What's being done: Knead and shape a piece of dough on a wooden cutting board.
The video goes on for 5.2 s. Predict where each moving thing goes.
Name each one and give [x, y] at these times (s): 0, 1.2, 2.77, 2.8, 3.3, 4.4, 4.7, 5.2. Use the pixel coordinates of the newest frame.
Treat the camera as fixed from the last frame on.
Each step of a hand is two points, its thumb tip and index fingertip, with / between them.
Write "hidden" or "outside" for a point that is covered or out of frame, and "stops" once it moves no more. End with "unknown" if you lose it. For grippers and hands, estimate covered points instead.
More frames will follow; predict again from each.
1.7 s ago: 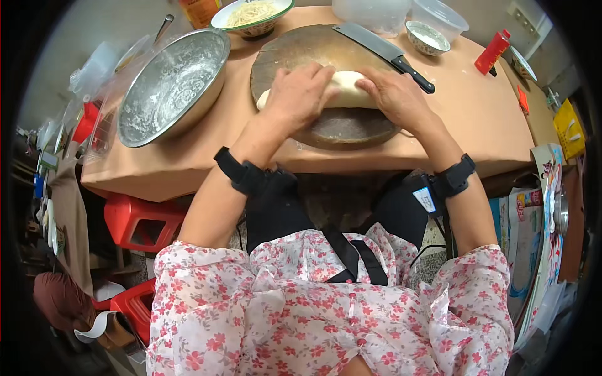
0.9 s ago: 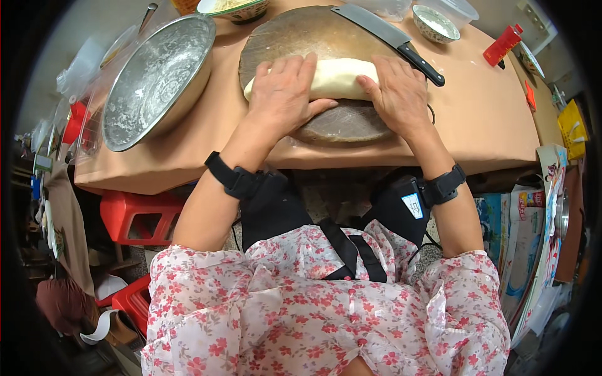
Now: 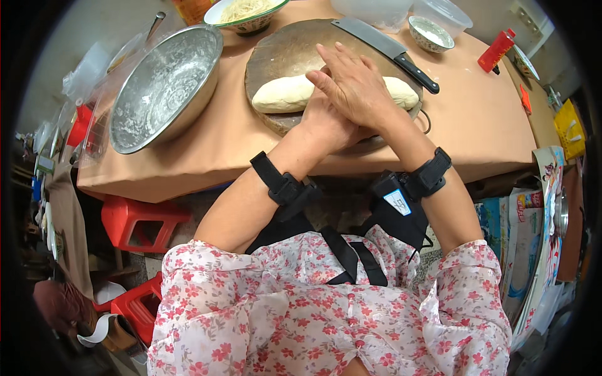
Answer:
pale dough: [335, 91] [335, 89] [335, 90] [336, 89] [339, 89] [341, 99] [337, 98] [336, 103]
left hand: [376, 131]/[372, 79] [362, 129]/[358, 88] [345, 115]/[331, 64] [343, 115]/[329, 64] [300, 111]/[289, 72] [326, 55]/[325, 39] [331, 85]/[328, 61] [325, 87]/[318, 63]
right hand: [306, 78]/[323, 47] [327, 69]/[337, 53] [325, 82]/[338, 56] [327, 83]/[339, 57] [376, 107]/[387, 76] [350, 60]/[354, 33] [308, 73]/[324, 42] [327, 90]/[344, 57]

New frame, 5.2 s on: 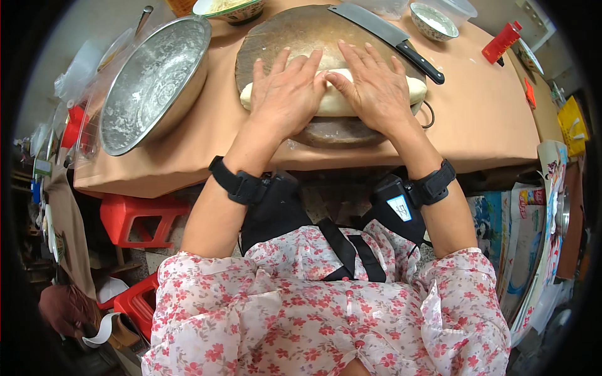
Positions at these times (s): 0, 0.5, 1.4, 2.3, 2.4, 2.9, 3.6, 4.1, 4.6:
left hand: [322, 76]/[315, 51] [280, 86]/[277, 61] [338, 71]/[332, 47] [284, 79]/[280, 56] [282, 79]/[279, 57] [346, 69]/[335, 49] [342, 73]/[336, 54] [280, 78]/[279, 61] [276, 82]/[273, 63]
right hand: [325, 80]/[343, 45] [399, 82]/[404, 64] unknown

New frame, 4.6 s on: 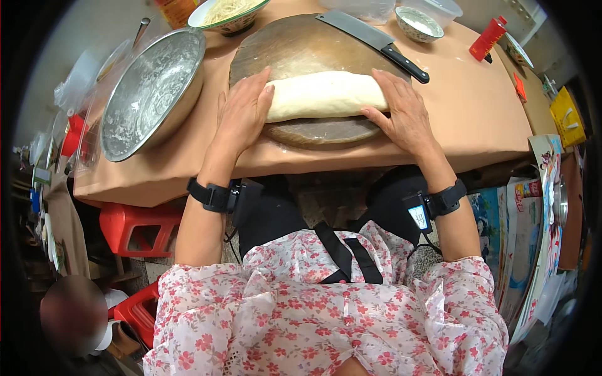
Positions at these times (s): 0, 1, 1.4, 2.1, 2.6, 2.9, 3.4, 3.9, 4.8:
pale dough: [325, 95] [325, 82] [323, 78] [326, 77] [324, 76] [318, 76] [320, 76] stops
left hand: [269, 89]/[265, 71] [267, 68]/[258, 72] [323, 70]/[317, 54] [318, 68]/[313, 55] [321, 58]/[305, 68] [276, 63]/[271, 59] [273, 68]/[271, 57] [271, 69]/[265, 59] [338, 59]/[328, 63]
right hand: [362, 110]/[377, 73] [383, 80]/[385, 78] [322, 69]/[328, 58] [357, 66]/[363, 63] [361, 66]/[363, 64] [364, 66]/[365, 65] [274, 94]/[282, 62] [349, 90]/[373, 60] [351, 89]/[371, 62]

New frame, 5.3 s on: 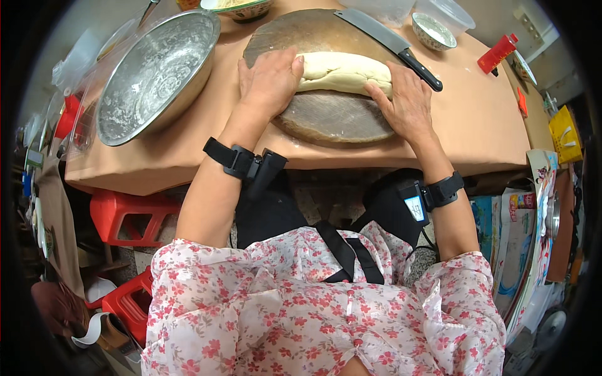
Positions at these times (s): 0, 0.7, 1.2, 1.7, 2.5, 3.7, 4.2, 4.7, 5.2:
pale dough: [335, 72] [335, 73] [340, 73] [338, 73] [338, 73] [343, 81] [345, 85] [348, 78] [345, 92]
left hand: [300, 60]/[292, 49] [299, 61]/[291, 49] [299, 61]/[291, 48] [385, 78]/[379, 61] [327, 71]/[314, 52] [329, 84]/[319, 63] [324, 101]/[316, 71] [336, 99]/[324, 66] [354, 75]/[342, 67]
right hand: [367, 87]/[388, 63] [316, 87]/[335, 49] [369, 88]/[391, 62] [369, 90]/[388, 62] [369, 92]/[388, 65] [375, 89]/[385, 74] [370, 106]/[383, 72] [377, 96]/[387, 63] [358, 78]/[358, 69]

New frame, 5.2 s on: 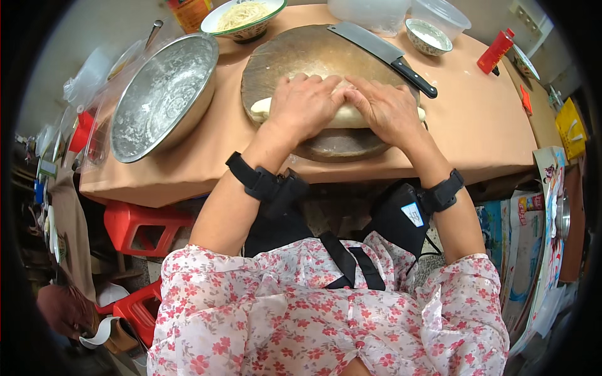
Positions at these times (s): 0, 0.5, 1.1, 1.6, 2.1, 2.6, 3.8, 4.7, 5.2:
pale dough: [339, 108] [340, 107] [337, 108] [337, 105] [349, 52] [318, 98] [334, 101] [331, 96] [330, 105]
left hand: [345, 91]/[335, 83] [296, 82]/[293, 76] [295, 96]/[293, 85] [326, 123]/[309, 92] [315, 58]/[327, 48] [306, 64]/[302, 51] [328, 68]/[319, 71] [337, 55]/[326, 60] [330, 81]/[324, 66]
right hand: [349, 94]/[351, 84] [391, 90]/[386, 82] [372, 99]/[380, 83] [359, 127]/[369, 89] [359, 46]/[379, 26] [327, 74]/[319, 63] [351, 65]/[339, 79] [339, 53]/[342, 68] [334, 90]/[336, 77]

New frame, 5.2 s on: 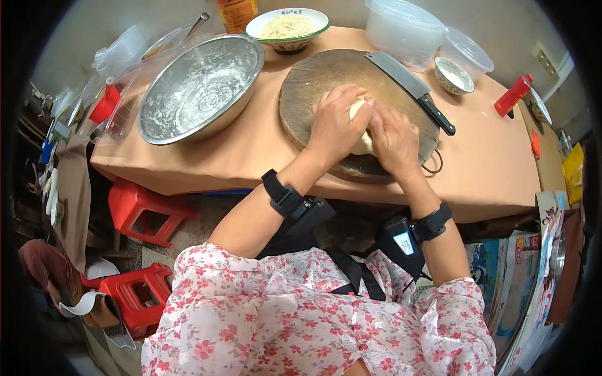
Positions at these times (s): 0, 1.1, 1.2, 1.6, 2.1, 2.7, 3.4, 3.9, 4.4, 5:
pale dough: [361, 128] [366, 125] [369, 125] [363, 134] [361, 126] [362, 114] [367, 121] [370, 113] [372, 134] [371, 117]
left hand: [366, 106]/[361, 91] [363, 89]/[355, 95] [364, 98]/[359, 94] [373, 161]/[372, 122] [368, 90]/[359, 97] [370, 139]/[357, 85] [374, 131]/[368, 96] [380, 126]/[373, 87] [370, 178]/[382, 128] [377, 149]/[381, 95]
right hand: [368, 114]/[369, 102] [383, 101]/[381, 107] [393, 109]/[392, 106] [365, 140]/[382, 110] [370, 100]/[373, 107] [371, 82]/[370, 101] [367, 110]/[376, 102] [386, 93]/[380, 97] [368, 150]/[379, 119] [383, 108]/[385, 91]

